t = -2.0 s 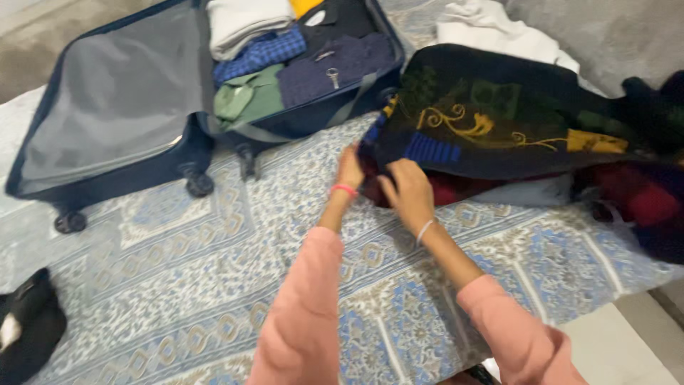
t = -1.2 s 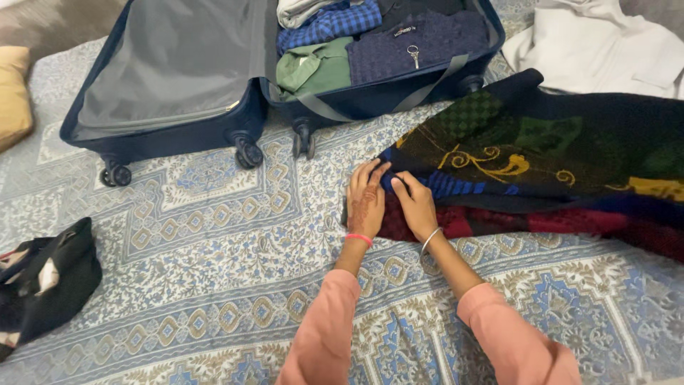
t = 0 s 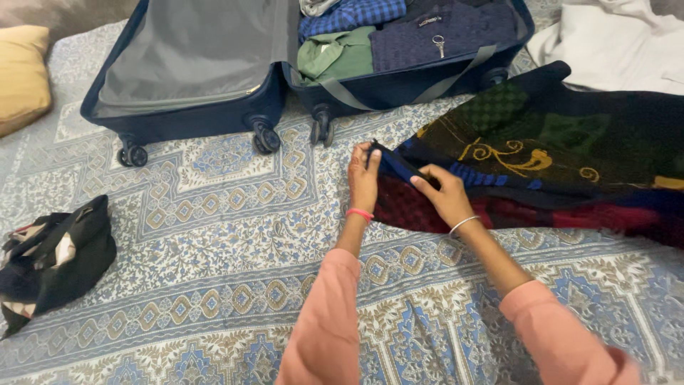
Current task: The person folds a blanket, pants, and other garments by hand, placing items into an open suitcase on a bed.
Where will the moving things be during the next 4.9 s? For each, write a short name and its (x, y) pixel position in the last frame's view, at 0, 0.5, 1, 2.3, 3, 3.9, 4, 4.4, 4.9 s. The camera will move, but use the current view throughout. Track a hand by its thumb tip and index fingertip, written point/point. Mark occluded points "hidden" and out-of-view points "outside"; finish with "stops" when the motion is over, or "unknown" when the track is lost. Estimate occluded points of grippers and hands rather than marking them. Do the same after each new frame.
multicolored striped patterned blanket: (540, 160) (574, 164) (617, 150) (565, 153) (622, 164) (636, 136) (647, 175) (610, 146) (592, 153)
left hand: (378, 151)/(374, 146) (388, 136)/(387, 128) (440, 138)/(435, 130) (411, 126)/(414, 120) (507, 144)/(500, 110) (626, 185)/(656, 169) (621, 168)/(666, 125) (538, 162)/(538, 153) (525, 168)/(528, 159)
right hand: (415, 179)/(421, 173) (519, 151)/(522, 145) (515, 159)/(515, 148) (584, 152)/(579, 131) (510, 119)/(514, 115) outside outside (574, 175)/(579, 152) (558, 178)/(549, 162)

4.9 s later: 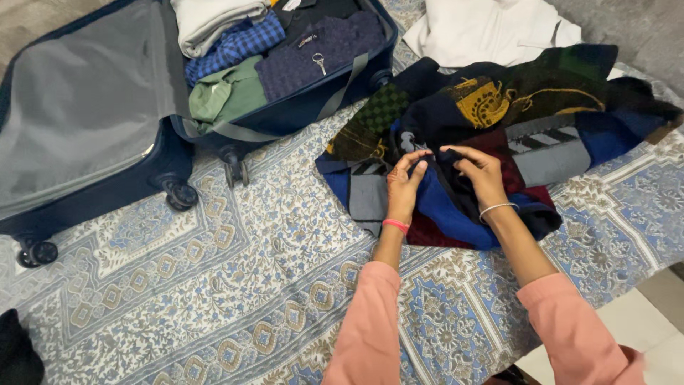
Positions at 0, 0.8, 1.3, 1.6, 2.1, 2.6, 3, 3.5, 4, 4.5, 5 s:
multicolored striped patterned blanket: (476, 137) (486, 140) (496, 150) (512, 159) (525, 155) (478, 147) (284, 198) (280, 158) (329, 186) (333, 187) (321, 141)
left hand: (426, 164)/(426, 155) (440, 168)/(439, 153) (481, 149)/(485, 136) (516, 144)/(524, 142) (491, 164)/(486, 159) (421, 166)/(389, 134) (271, 190)/(253, 194) (249, 181)/(222, 167) (335, 179)/(332, 161) (338, 166)/(338, 151) (277, 149)/(267, 122)
right hand: (456, 165)/(445, 152) (451, 171)/(453, 155) (499, 153)/(500, 144) (551, 159)/(550, 141) (654, 166)/(662, 160) (544, 109)/(532, 108) (220, 196)/(210, 184) (416, 68)/(411, 60) (480, 119)/(481, 116) (470, 149)/(470, 139) outside

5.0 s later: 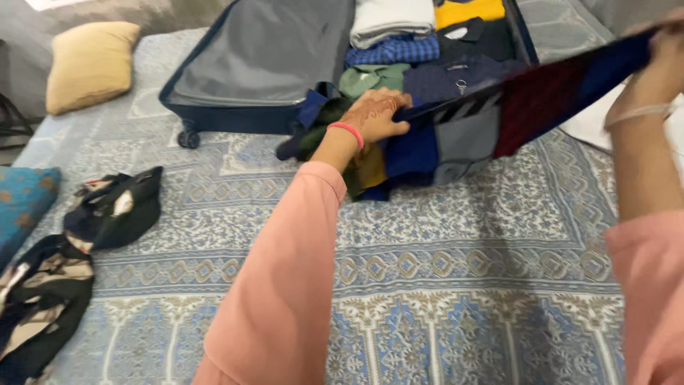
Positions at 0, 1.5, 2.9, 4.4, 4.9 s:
multicolored striped patterned blanket: (438, 139) (411, 149) (422, 168) (443, 174) (442, 174)
left hand: (407, 126)/(409, 104) (394, 183)/(385, 151) (374, 159)/(370, 144) (368, 136)/(368, 115) (357, 137)/(364, 128)
right hand: (632, 54)/(627, 51) (454, 103)/(465, 104) (492, 180)/(504, 180) (523, 154)/(535, 148) (520, 161)/(530, 155)

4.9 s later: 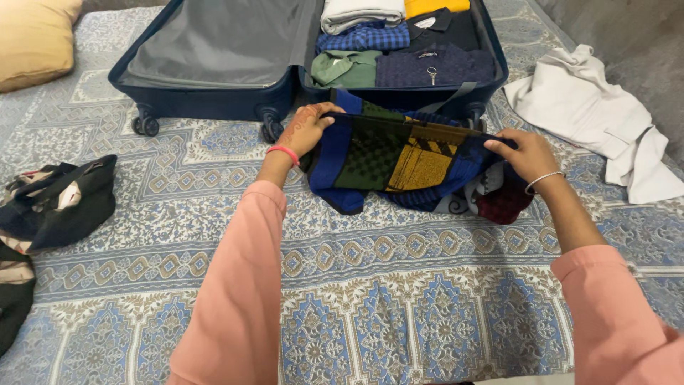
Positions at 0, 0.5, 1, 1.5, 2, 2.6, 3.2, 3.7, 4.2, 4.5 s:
multicolored striped patterned blanket: (417, 158) (411, 155) (417, 163) (440, 134) (447, 135) (427, 158) (395, 156) (388, 162) (374, 164) (381, 165)
left hand: (334, 120)/(341, 111) (404, 95)/(404, 86) (423, 111)/(406, 92) (364, 188)/(353, 155) (275, 99)/(275, 96) (256, 141)/(254, 145) (351, 117)/(348, 93) (270, 117)/(275, 120) (246, 128)/(247, 130) (246, 140)/(253, 137)
right hand: (488, 145)/(497, 140) (469, 128)/(480, 105) (427, 108)/(435, 96) (580, 36)/(575, 52) (623, 53)/(607, 49) (577, 98)/(574, 88) (394, 89)/(398, 88) (380, 195)/(390, 162) (477, 198)/(485, 178) (494, 170)/(500, 158)

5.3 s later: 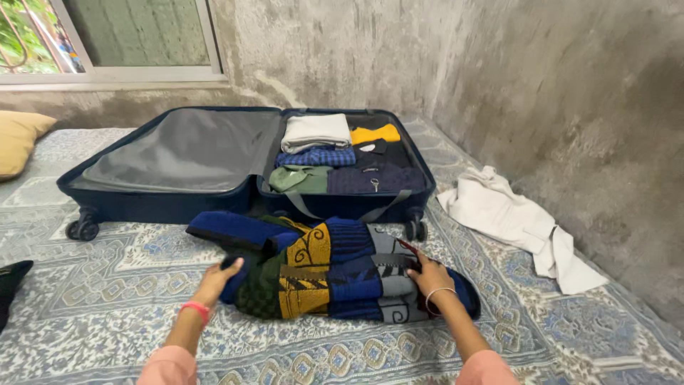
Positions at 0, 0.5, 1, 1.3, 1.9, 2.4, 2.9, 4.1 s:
multicolored striped patterned blanket: (337, 273) (341, 284) (369, 298) (359, 95) (351, 191) (341, 268) (333, 277) (341, 279)
left hand: (239, 263)/(240, 263) (292, 282)/(291, 284) (313, 239)/(322, 249) (253, 83)/(246, 95) (234, 221)/(227, 216) (226, 321)/(205, 331) (302, 274)/(288, 250) (298, 278)/(286, 257)
right hand: (409, 278)/(418, 254) (402, 292)/(409, 289) (398, 243)/(400, 249) (442, 87)/(438, 84) (459, 238)/(449, 229) (437, 302)/(441, 316) (369, 225)/(376, 207) (399, 189)/(393, 189)

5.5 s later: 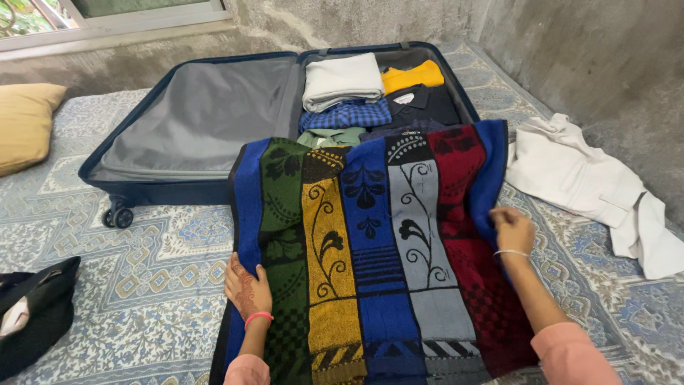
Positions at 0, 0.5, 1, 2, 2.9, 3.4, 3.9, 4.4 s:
multicolored striped patterned blanket: (376, 257) (381, 259) (379, 256) (397, 209) (414, 291) (405, 283) (408, 294) (411, 305)
left hand: (258, 265)/(233, 253) (247, 257)/(218, 252) (225, 235)/(224, 235) (176, 137)/(178, 143) (230, 329)/(232, 332) (237, 309)/(220, 305) (362, 280)/(356, 251) (369, 273)/(350, 252)
right hand: (495, 213)/(497, 211) (483, 231)/(489, 230) (524, 201)/(519, 203) (645, 76)/(626, 86) (601, 295)/(594, 304) (575, 313)/(605, 308) (379, 280)/(382, 249) (481, 254)/(495, 228)

